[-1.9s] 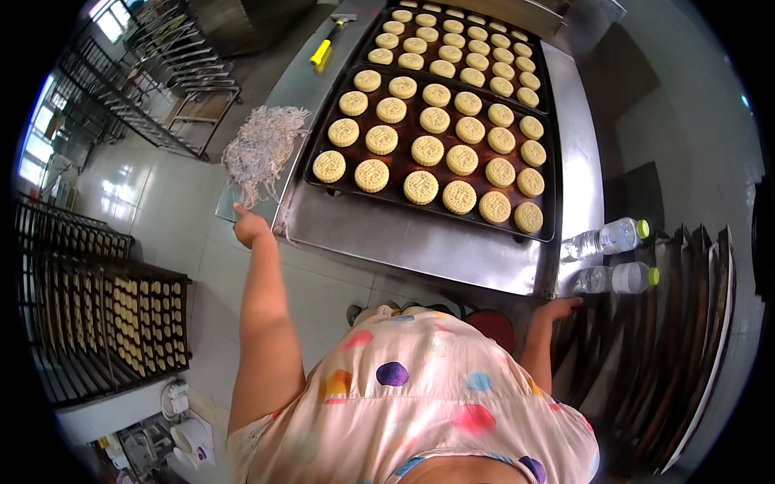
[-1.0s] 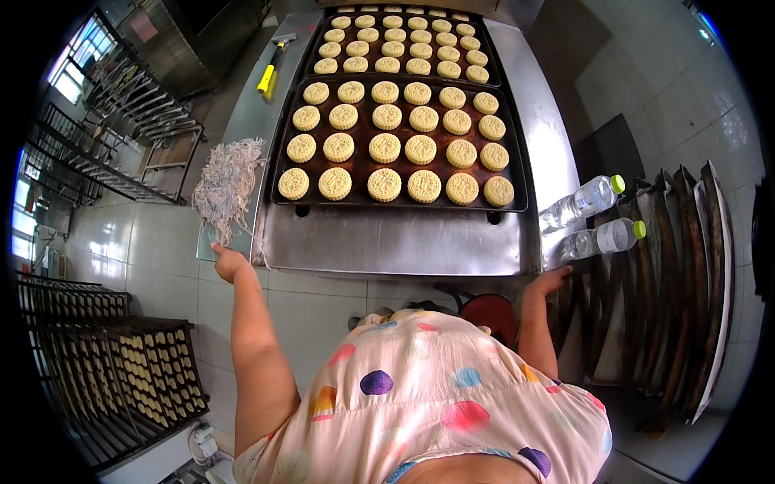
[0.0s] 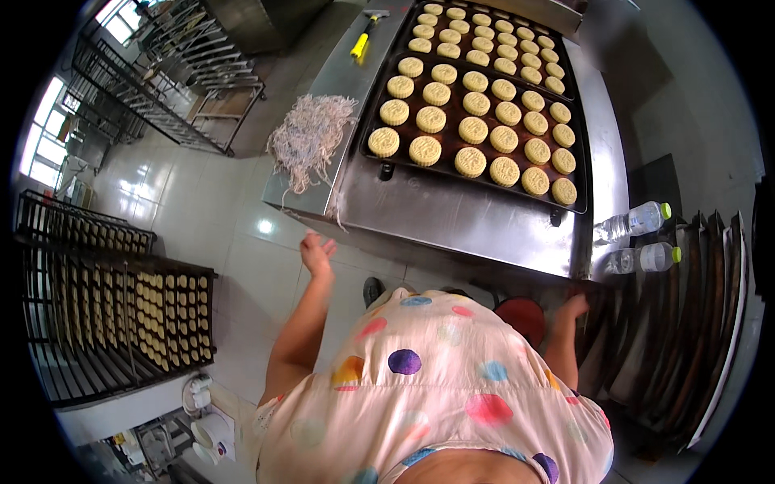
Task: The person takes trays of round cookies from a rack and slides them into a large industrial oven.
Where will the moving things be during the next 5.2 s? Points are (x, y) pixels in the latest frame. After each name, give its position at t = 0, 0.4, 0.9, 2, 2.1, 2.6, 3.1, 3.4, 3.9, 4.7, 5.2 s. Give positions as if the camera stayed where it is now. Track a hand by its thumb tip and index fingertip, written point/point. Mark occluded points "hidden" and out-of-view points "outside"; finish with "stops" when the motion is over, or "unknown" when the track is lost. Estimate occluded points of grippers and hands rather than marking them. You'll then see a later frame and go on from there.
round patterned cookie: (473, 131) (473, 131) (473, 131) (473, 131) (473, 131) (464, 120) (465, 119) (463, 113) (446, 111) stops
left hand: (307, 229)/(314, 233) (330, 210)/(332, 198) (304, 176)/(306, 174) (292, 181)/(288, 183) (292, 180)/(288, 182) (287, 184)/(283, 188) (289, 185)/(284, 190) (289, 185)/(285, 189) (285, 185)/(281, 189) (244, 328)/(248, 327) (225, 392)/(228, 390)
right hand: (581, 286)/(576, 283) (519, 279)/(519, 274) (504, 293)/(503, 288) (470, 167)/(478, 159) (471, 159)/(479, 150) (453, 127)/(469, 110) (456, 126)/(468, 110) (451, 119)/(461, 101) (406, 181)/(404, 174) (284, 268)/(279, 269) (198, 318)/(200, 316)

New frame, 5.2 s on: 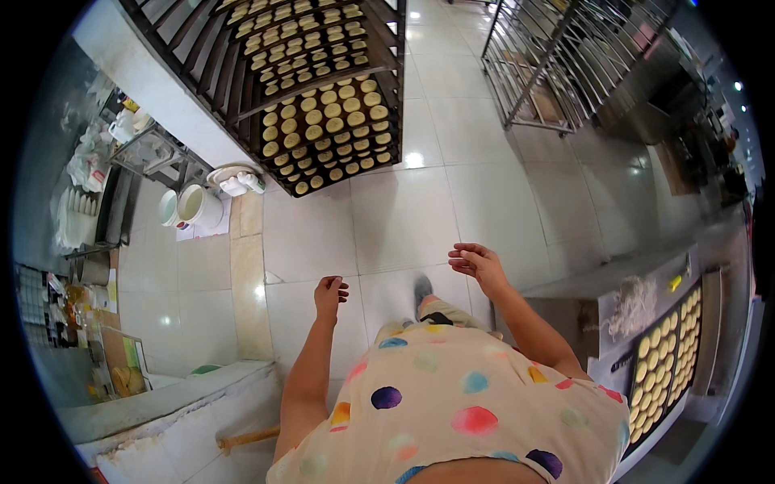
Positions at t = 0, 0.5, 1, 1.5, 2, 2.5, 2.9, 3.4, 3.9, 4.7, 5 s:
dark baking tray of round cookies: (325, 119) (325, 119) (331, 127) (335, 148) (340, 160) (353, 232) (388, 257) (508, 357) (548, 405) (558, 396) (564, 396)
left hand: (339, 278)/(341, 279) (286, 197)/(287, 200) (280, 163)/(280, 164) (282, 191)/(281, 191) (260, 173)/(269, 181) (260, 238)/(271, 254) (274, 214)/(287, 226) (449, 272)/(453, 275) (559, 332)/(543, 334) (567, 334)/(550, 328) (565, 331)/(550, 330)
right hand: (466, 252)/(459, 247) (401, 156)/(400, 158) (383, 130)/(383, 130) (393, 149)/(394, 149) (407, 127)/(410, 142) (440, 216)/(443, 238) (473, 312)/(464, 325) (516, 477)/(504, 467) outside outside outside/(534, 483)

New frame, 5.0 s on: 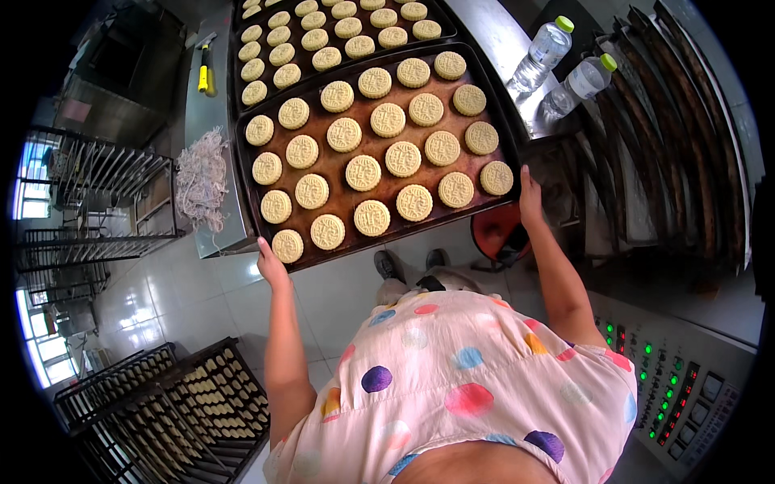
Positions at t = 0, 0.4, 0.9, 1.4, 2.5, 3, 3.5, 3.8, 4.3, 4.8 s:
dark baking tray of round cookies: (380, 154) (375, 137) (373, 136) (375, 133) (378, 123) (374, 131) (377, 133) (358, 144) (356, 145) (356, 129)
left hand: (261, 239)/(274, 241) (261, 222)/(276, 235) (264, 222)/(277, 235) (260, 216)/(262, 228) (333, 192)/(334, 199) (328, 202)/(332, 210) (292, 232)/(307, 241) (329, 247)/(340, 242) (339, 227)/(348, 221) (330, 208)/(340, 202)
right hand: (526, 167)/(515, 173) (523, 148)/(517, 150) (523, 149)/(515, 153) (511, 151)/(495, 153) (463, 303)/(457, 307) (452, 325)/(447, 332) (457, 306)/(454, 308) (462, 308)/(460, 310) (460, 311)/(461, 310) (467, 307)/(465, 309)

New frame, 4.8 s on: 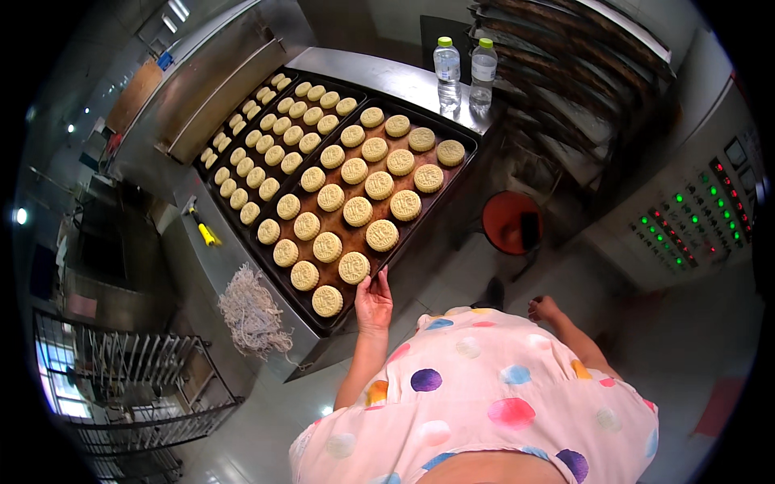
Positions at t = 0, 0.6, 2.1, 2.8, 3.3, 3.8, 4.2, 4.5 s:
dark baking tray of round cookies: (354, 206) (365, 201) (360, 166) (359, 203) (354, 206) (340, 201) stops
left hand: (368, 278)/(373, 269) (365, 272)/(376, 263) (351, 225)/(373, 228) (353, 276)/(366, 274) (345, 286)/(355, 286) stops
right hand: (529, 301)/(528, 305) (521, 298)/(524, 309) (576, 362)/(571, 370) (579, 332)/(576, 335) (510, 248)/(505, 248) (457, 183)/(451, 187) (451, 173)/(454, 185) (454, 184)/(452, 200)

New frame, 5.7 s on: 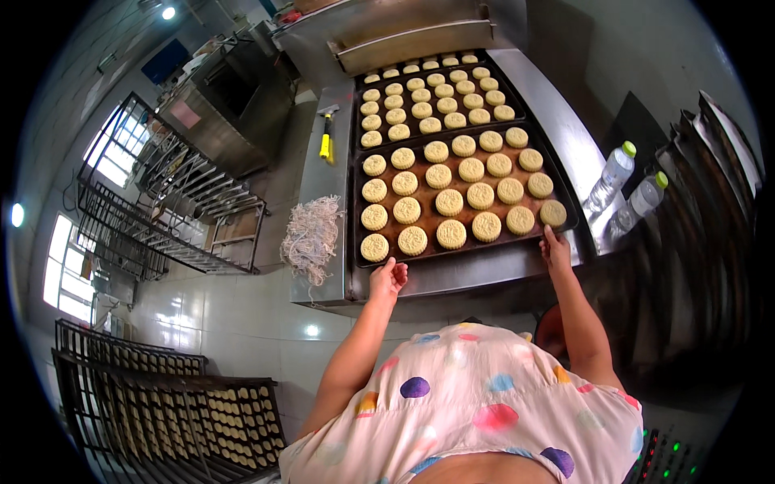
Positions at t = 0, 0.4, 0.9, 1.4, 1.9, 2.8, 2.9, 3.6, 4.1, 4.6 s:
left hand: (392, 258)/(400, 264) (389, 252)/(394, 257) (392, 313)/(399, 317) (380, 399)/(378, 406) (395, 360)/(396, 363) (390, 372)/(389, 373) stops
right hand: (547, 226)/(547, 237) (542, 220)/(542, 232) (527, 236)/(528, 245) (521, 243)/(526, 251) stops

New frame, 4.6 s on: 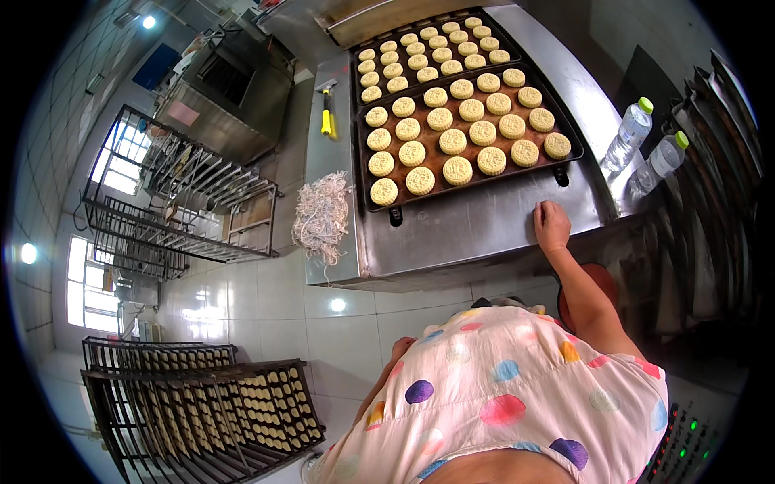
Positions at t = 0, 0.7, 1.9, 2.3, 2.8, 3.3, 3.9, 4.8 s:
left hand: (418, 342)/(417, 343) (417, 344)/(416, 346) (444, 368)/(443, 373) (434, 361)/(438, 363) (407, 440)/(412, 439) (377, 442)/(382, 440) (328, 448)/(332, 446) (296, 441)/(297, 440)
right hand: (540, 205)/(544, 211) (540, 206)/(544, 211) (533, 217)/(538, 222) (491, 269)/(492, 278) (385, 360)/(390, 361) (327, 360)/(332, 361) (284, 384)/(289, 383) (274, 381)/(275, 380)

